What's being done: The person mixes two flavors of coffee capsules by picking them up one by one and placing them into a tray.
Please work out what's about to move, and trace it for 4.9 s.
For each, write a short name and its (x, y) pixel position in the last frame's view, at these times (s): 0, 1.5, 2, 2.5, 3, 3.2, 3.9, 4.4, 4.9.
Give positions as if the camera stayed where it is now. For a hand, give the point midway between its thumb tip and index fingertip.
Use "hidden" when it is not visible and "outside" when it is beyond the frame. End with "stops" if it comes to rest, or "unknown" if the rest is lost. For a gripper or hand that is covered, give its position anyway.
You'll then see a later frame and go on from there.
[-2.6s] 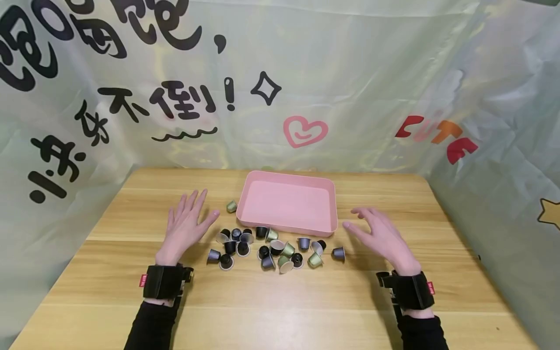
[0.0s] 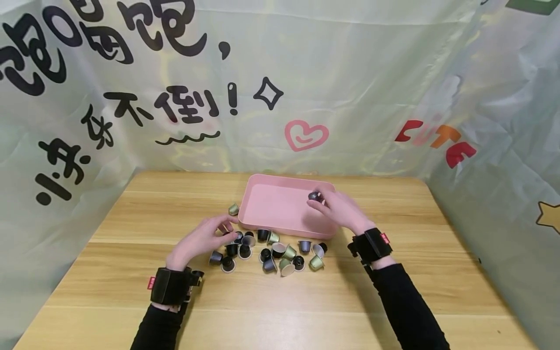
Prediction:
blue-gray coffee capsule: (315, 197) (305, 208) stops
left hand: (241, 232) (240, 238) (239, 240) (235, 241) (233, 243) (233, 243) (231, 245) stops
right hand: (315, 202) (308, 214) (309, 208) (324, 210) (329, 213) stops

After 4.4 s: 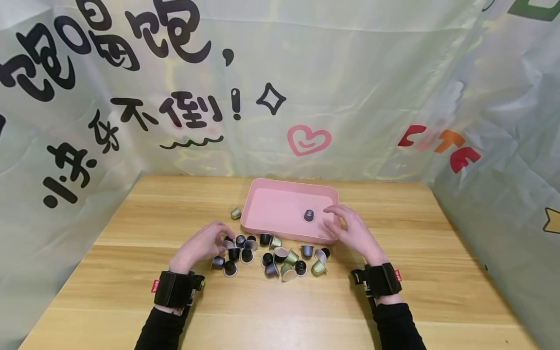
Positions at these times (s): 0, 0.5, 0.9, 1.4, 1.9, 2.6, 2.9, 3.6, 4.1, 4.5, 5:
black coffee capsule: (227, 243) (225, 245) (224, 244) (222, 237) (223, 230) (235, 222) (252, 217) (283, 197) stops
left hand: (232, 248) (231, 249) (230, 247) (230, 239) (233, 231) (248, 223) (264, 217) (245, 214) (231, 232) (228, 249) (219, 261)

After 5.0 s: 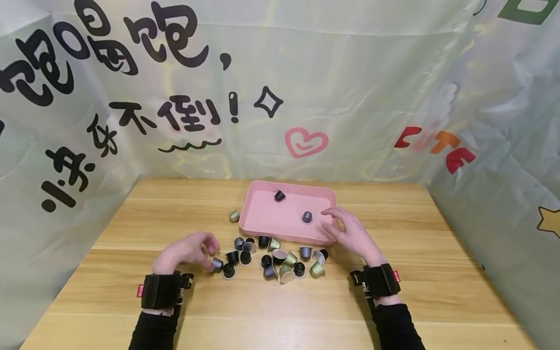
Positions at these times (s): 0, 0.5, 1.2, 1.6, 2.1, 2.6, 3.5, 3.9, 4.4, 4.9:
blue-gray coffee capsule: (216, 264) (217, 263) (219, 262) (218, 263) (217, 263) (207, 252) (210, 222) (217, 218) (228, 211) (248, 219)
left hand: (218, 263) (218, 265) (219, 267) (218, 267) (217, 266) (216, 264) (222, 223) (226, 213) (239, 207) (262, 219)

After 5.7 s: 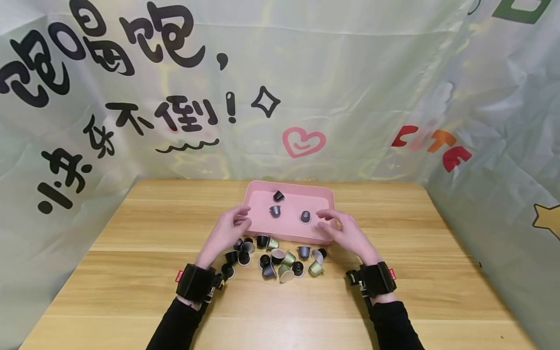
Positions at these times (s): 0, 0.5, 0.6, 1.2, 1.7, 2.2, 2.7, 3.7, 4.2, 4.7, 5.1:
left hand: (254, 215) (246, 216) (245, 216) (242, 216) (242, 215) (242, 215) (243, 216) (245, 218) stops
right hand: (322, 221) (322, 221) (322, 221) (321, 229) (322, 235) (324, 249) (322, 254) (322, 254) (322, 258) (322, 262) (322, 264)

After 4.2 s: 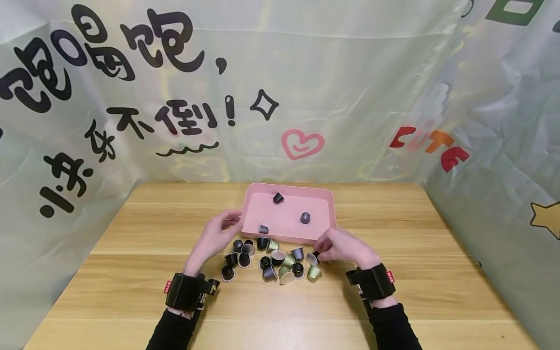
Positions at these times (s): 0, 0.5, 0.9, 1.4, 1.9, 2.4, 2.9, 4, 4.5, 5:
black coffee capsule: (313, 258) (313, 257) (313, 257) (311, 256) (310, 253) (313, 250) (316, 234) stops
left hand: (246, 220) (246, 221) (246, 221) (244, 220) (244, 220) (244, 220) (244, 220) (245, 221) (257, 224) (285, 239)
right hand: (322, 259) (322, 263) (322, 265) (319, 264) (314, 263) (318, 260) (316, 243) (327, 218) (336, 209) (339, 206)

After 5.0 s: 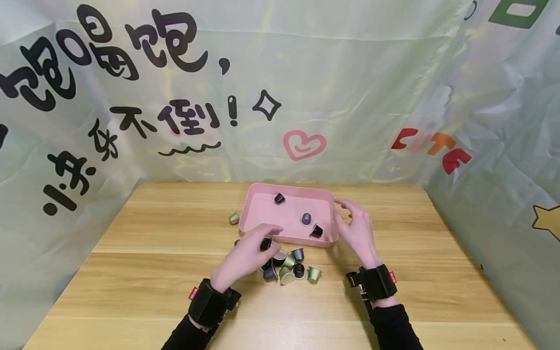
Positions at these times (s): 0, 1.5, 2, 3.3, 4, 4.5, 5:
green coffee capsule: (314, 275) (314, 275) hidden (302, 279) (286, 251) (274, 229) (266, 217)
left hand: (286, 240) (319, 295) (310, 293) (312, 288) (299, 253) (286, 229) (277, 217)

